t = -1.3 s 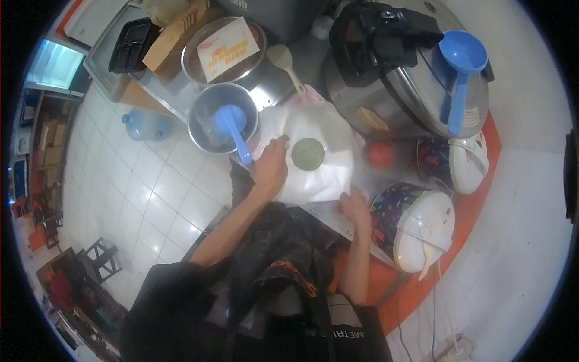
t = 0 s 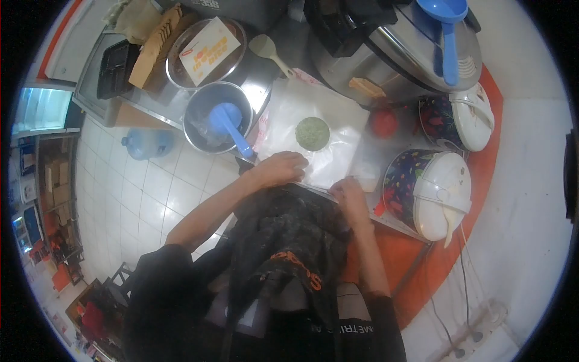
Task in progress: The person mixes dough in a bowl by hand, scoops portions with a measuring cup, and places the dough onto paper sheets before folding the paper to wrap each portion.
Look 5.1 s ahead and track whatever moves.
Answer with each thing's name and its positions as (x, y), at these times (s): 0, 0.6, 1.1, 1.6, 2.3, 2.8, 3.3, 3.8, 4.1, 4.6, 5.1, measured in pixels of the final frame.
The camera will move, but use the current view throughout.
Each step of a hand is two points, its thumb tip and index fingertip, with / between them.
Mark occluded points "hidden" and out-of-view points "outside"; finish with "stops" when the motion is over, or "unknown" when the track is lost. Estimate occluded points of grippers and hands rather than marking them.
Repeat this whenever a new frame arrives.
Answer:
white wrapping paper sheet: (312, 136) (312, 135) (313, 136) (308, 148) (310, 147) (306, 147) (306, 146) (309, 151) (311, 149) (310, 153) (305, 153)
round green dough portion: (312, 134) (312, 134) (313, 133) (307, 147) (308, 148) (307, 147) (306, 146) hidden hidden hidden hidden
left hand: (298, 181)/(300, 175) (304, 181)/(307, 174) (308, 163)/(311, 155) (273, 175)/(281, 168) (294, 153)/(296, 143) (308, 183)/(315, 158) (302, 177)/(308, 153) (296, 178)/(305, 159) (308, 163)/(317, 142) (310, 165)/(317, 145) (282, 164)/(293, 144)
right hand: (332, 191)/(336, 188) (333, 189)/(340, 188) (323, 178)/(330, 156) (335, 193)/(332, 183) (346, 160)/(352, 172) (338, 128)/(342, 120) (317, 127)/(319, 123) (320, 165)/(314, 151) (329, 160)/(330, 152) (365, 162)/(378, 151) (326, 182)/(326, 161)

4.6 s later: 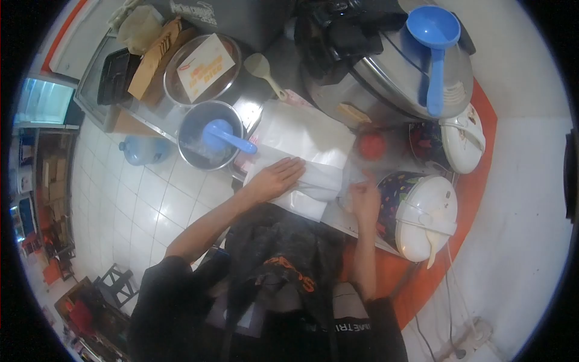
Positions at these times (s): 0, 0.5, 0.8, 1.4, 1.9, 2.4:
white wrapping paper sheet: (297, 175) (292, 174) (293, 170) (295, 164) (292, 162) (290, 158)
left hand: (296, 186)/(303, 167) (270, 184)/(281, 165) (269, 173)/(272, 166) (274, 165)/(275, 159) stops
right hand: (350, 185)/(364, 174) (311, 202)/(312, 182) (316, 185)/(314, 180) (312, 174)/(311, 164) (284, 159)/(314, 155) (279, 153)/(306, 147)

